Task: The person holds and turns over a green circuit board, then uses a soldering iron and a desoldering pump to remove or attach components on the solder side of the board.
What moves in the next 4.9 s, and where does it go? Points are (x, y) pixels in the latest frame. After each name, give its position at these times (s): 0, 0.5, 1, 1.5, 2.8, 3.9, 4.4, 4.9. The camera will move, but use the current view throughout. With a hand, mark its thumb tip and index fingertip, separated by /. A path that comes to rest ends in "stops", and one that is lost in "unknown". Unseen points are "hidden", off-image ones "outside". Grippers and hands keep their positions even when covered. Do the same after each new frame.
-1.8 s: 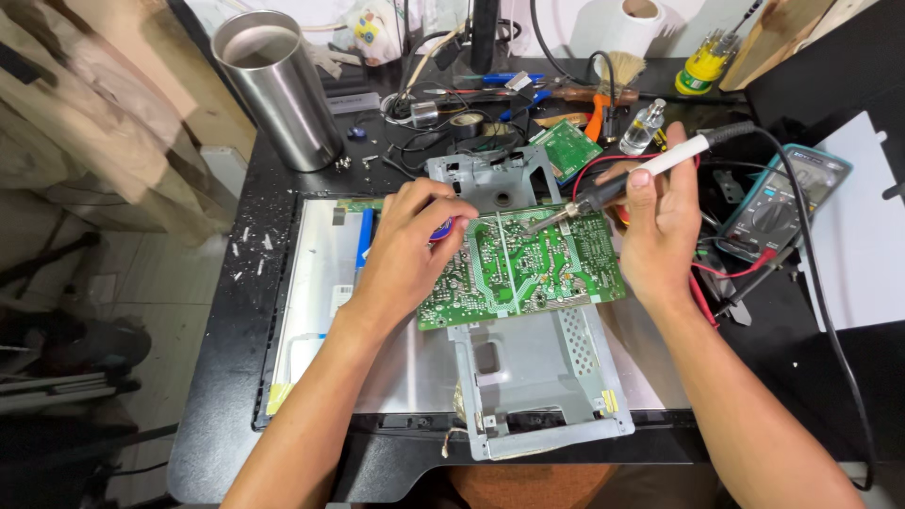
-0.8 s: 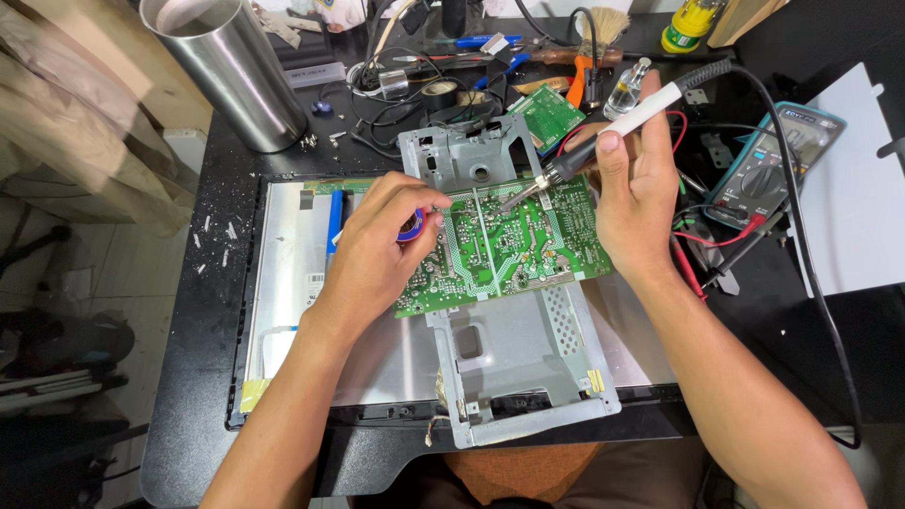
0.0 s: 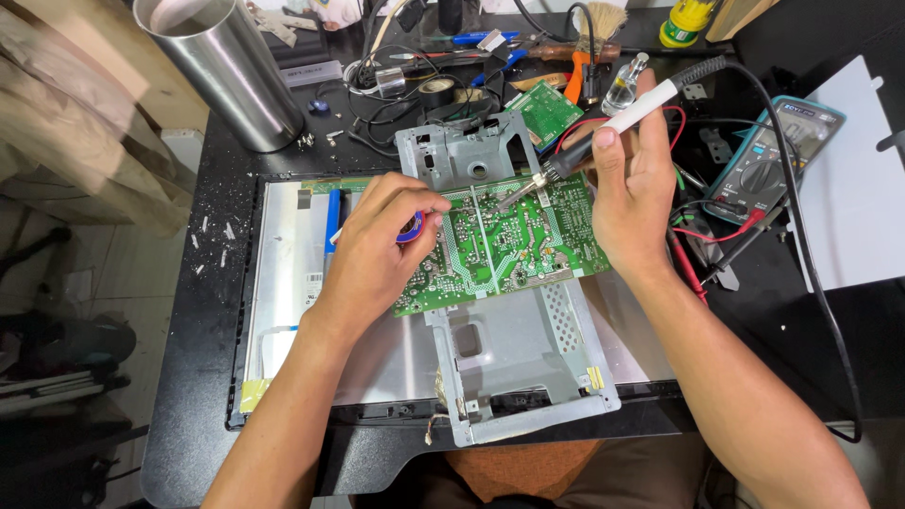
white and black soldering iron: (594, 139) (594, 140) (595, 140) (596, 139) (595, 132) (582, 130) (575, 133) (576, 137)
blue and silver desoldering pump: (331, 240) (331, 240) (331, 240) (331, 240) (329, 267) (322, 126) (347, 158) (245, 160)
red and blue solder spool: (407, 226) (411, 229) (416, 232) (416, 234) (267, 229) hidden (277, 233) (277, 233)
left hand: (441, 223)/(440, 207) (443, 228)/(442, 213) (448, 230)/(447, 216) (449, 233)/(448, 219) (352, 245)/(313, 226) (287, 114)/(303, 73) (232, 134)/(339, 157) (126, 143)/(241, 177)
right hand: (605, 131)/(643, 77) (606, 131)/(642, 73) (607, 130)/(641, 78) (608, 128)/(641, 80) (602, 123)/(616, 89) (574, 136)/(640, 62) (573, 137)/(636, 63) (573, 140)/(633, 70)

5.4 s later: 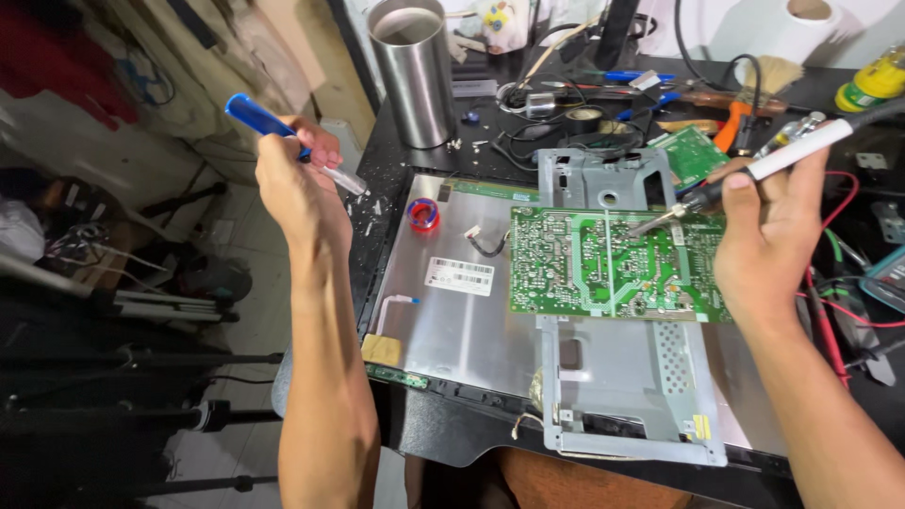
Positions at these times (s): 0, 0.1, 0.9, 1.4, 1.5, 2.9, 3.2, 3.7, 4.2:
blue and silver desoldering pump: (300, 147) (297, 149) (517, 179) (532, 229) (544, 236) (565, 266) (557, 251) (369, 170) (309, 173)
left hand: (283, 135)/(301, 133) (288, 138)/(303, 132) (524, 193)/(503, 145) (547, 241)/(527, 209) (554, 251)/(536, 218) (575, 273)/(575, 254) (570, 264)/(563, 237) (269, 165)/(361, 161) (278, 153)/(317, 165)
right hand: (734, 179)/(808, 127) (732, 177)/(806, 125) (718, 181)/(803, 119) (719, 180)/(806, 121) (720, 180)/(805, 120) (718, 178)/(804, 124) (725, 179)/(806, 124) (732, 182)/(818, 132) (745, 195)/(837, 140)

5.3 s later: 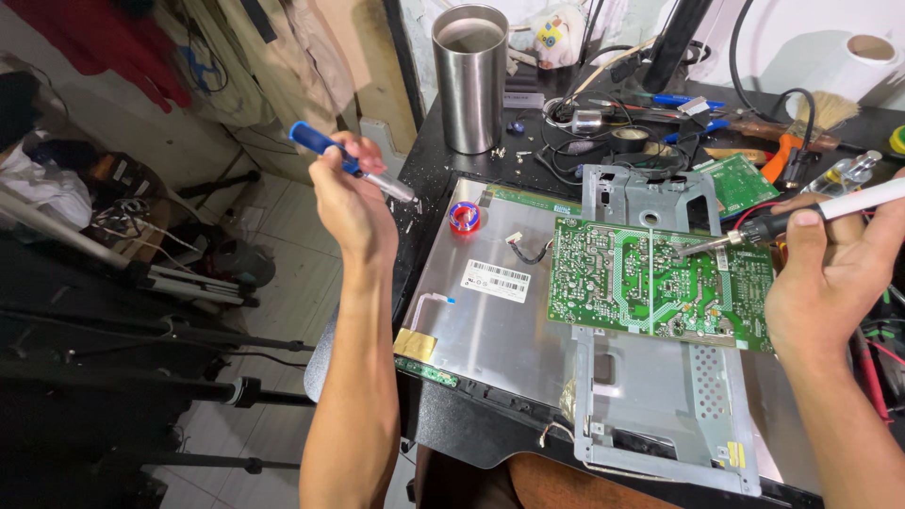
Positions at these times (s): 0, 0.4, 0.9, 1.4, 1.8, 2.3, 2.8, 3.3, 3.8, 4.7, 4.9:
white and black soldering iron: (792, 219) (803, 225) (788, 220) (780, 221) (773, 221) (770, 220) (769, 219) (770, 216) (811, 230) (795, 289) (793, 289)
blue and silver desoldering pump: (353, 164) (350, 165) (414, 156) (572, 226) (584, 250) (594, 264) (600, 272) (603, 277) (569, 206) (577, 179) (538, 165)
left hand: (333, 153)/(349, 152) (331, 152)/(347, 152) (400, 146)/(399, 125) (588, 235)/(572, 209) (604, 266)/(591, 238) (610, 278)/(600, 251) (617, 285)/(608, 257) (621, 289)/(616, 262) (589, 213)/(571, 191) (578, 167)/(574, 147) (479, 134)/(532, 135)
right hand: (803, 233)/(888, 190) (812, 227)/(857, 189) (790, 221)/(885, 178) (782, 223)/(882, 175) (775, 223)/(866, 172) (775, 222)/(858, 171) (774, 220)/(857, 171) (775, 216)/(866, 172) (813, 227)/(898, 203) (784, 285)/(852, 292) (783, 289)/(851, 295)

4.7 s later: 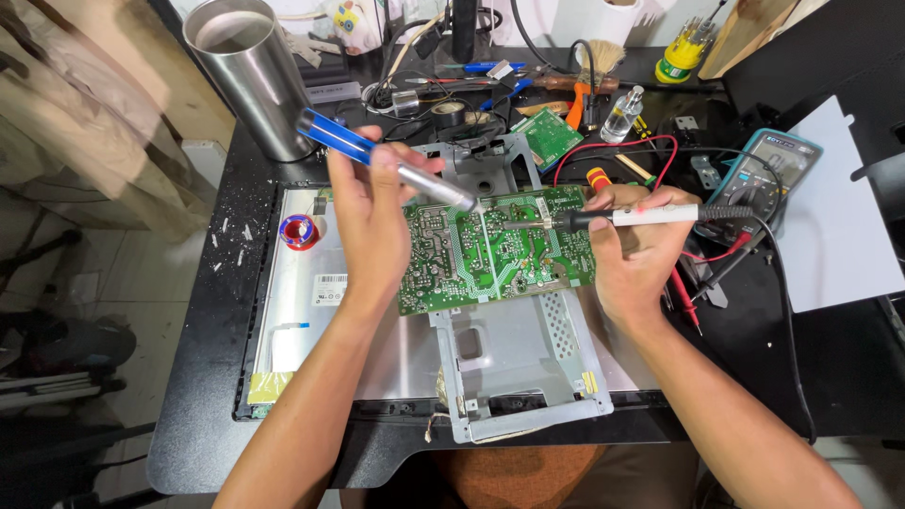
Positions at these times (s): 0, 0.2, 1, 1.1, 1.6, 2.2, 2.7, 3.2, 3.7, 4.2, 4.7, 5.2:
white and black soldering iron: (601, 218) (599, 218) (593, 224) (591, 224) (593, 227) (595, 233) (594, 233) (593, 233) (642, 208) (645, 212) (650, 208) (643, 216)
blue and silver desoldering pump: (387, 161) (338, 156) (226, 161) (198, 156) (197, 164) (407, 153) (411, 164) (416, 164) (388, 155) (198, 182) (149, 190) (355, 217)
left hand: (380, 150)/(377, 128) (258, 137)/(320, 126) (169, 148)/(213, 154) (144, 157)/(191, 162) (153, 146)/(174, 144) (412, 145)/(406, 124) (420, 157)/(410, 141) (427, 159)/(420, 143) (334, 145)/(382, 132) (130, 159)/(187, 173) (101, 176)/(141, 181) (377, 212)/(365, 206)
right hand: (591, 217)/(642, 209) (592, 221)/(641, 212) (586, 223)/(639, 213) (584, 224)/(638, 215) (585, 228)/(639, 216) (583, 235)/(637, 225) (584, 234)/(638, 221) (584, 236)/(637, 222) (633, 203)/(684, 203) (641, 209)/(690, 209) (654, 207)/(671, 201) (622, 198)/(628, 185)

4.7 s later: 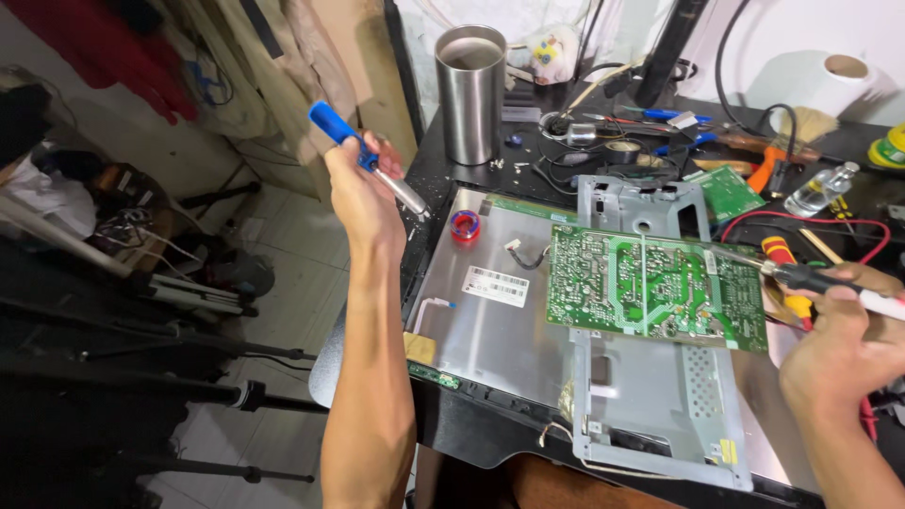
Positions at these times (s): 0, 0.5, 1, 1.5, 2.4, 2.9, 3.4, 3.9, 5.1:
green and yellow circuit board: (655, 286) (652, 288) (674, 263) (708, 254) (784, 198) (785, 193) (782, 183) (786, 187) (750, 197)
white and black soldering iron: (827, 286) (823, 290) (858, 256) outside outside outside outside outside outside
blue and silver desoldering pump: (369, 160) (523, 219) (520, 213) (522, 226) (537, 261) (535, 261) (539, 258) (544, 261) (532, 256)
left hand: (343, 141)/(366, 151) (548, 219)/(530, 212) (566, 243)/(558, 209) (574, 247)/(558, 217) (581, 266)/(576, 246) (571, 264)/(567, 244) (572, 262)/(566, 245) (578, 272)/(569, 254) (563, 243)/(563, 232)
right hand: (834, 286)/(857, 284) (801, 266)/(812, 255) (775, 263)/(824, 255) (830, 254)/(897, 260) outside outside outside outside outside

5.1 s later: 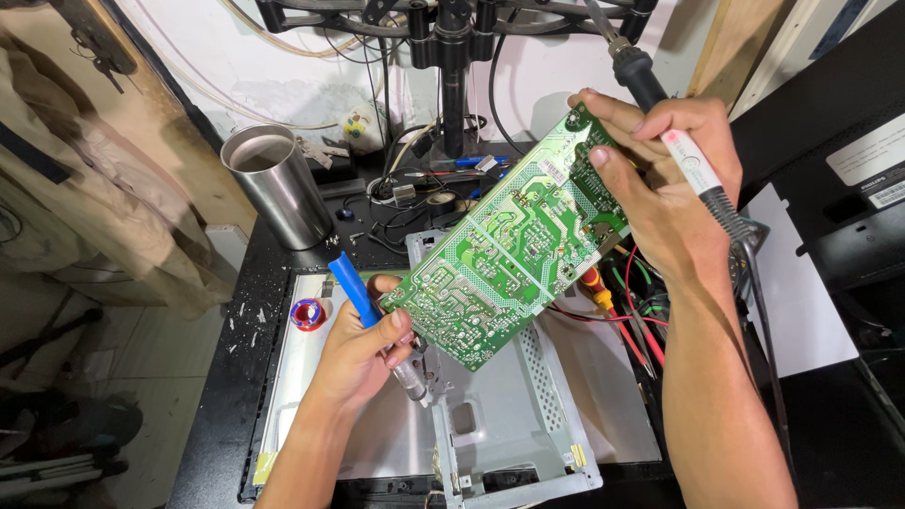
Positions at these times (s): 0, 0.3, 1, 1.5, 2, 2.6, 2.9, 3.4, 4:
green and yellow circuit board: (509, 246) (504, 248) (487, 264) (479, 313) (481, 314) (488, 313) (494, 313) (481, 239) (510, 196)
white and black soldering iron: (659, 113) (649, 115) (610, 148) (555, 236) (555, 246) (555, 235) (587, 238) (732, 112) (725, 74)
blue and silver desoldering pump: (379, 331) (376, 329) (358, 314) (360, 319) (362, 315) (421, 330) (425, 319) hidden hidden
left hand: (401, 312)/(405, 298) (394, 307)/(399, 289) (375, 271)/(377, 274) (392, 279)/(389, 287) (398, 281)/(393, 287) (481, 357)/(460, 287) (483, 378)/(481, 262) (433, 278)/(496, 215) (396, 188)/(580, 194)
right hand: (601, 147)/(646, 131) (593, 151)/(634, 137) (572, 174)/(594, 155) (527, 271)/(540, 243) (531, 270)/(538, 251) (519, 288)/(537, 252) (546, 265)/(575, 229) (693, 161)/(708, 133) (627, 122)/(702, 95)

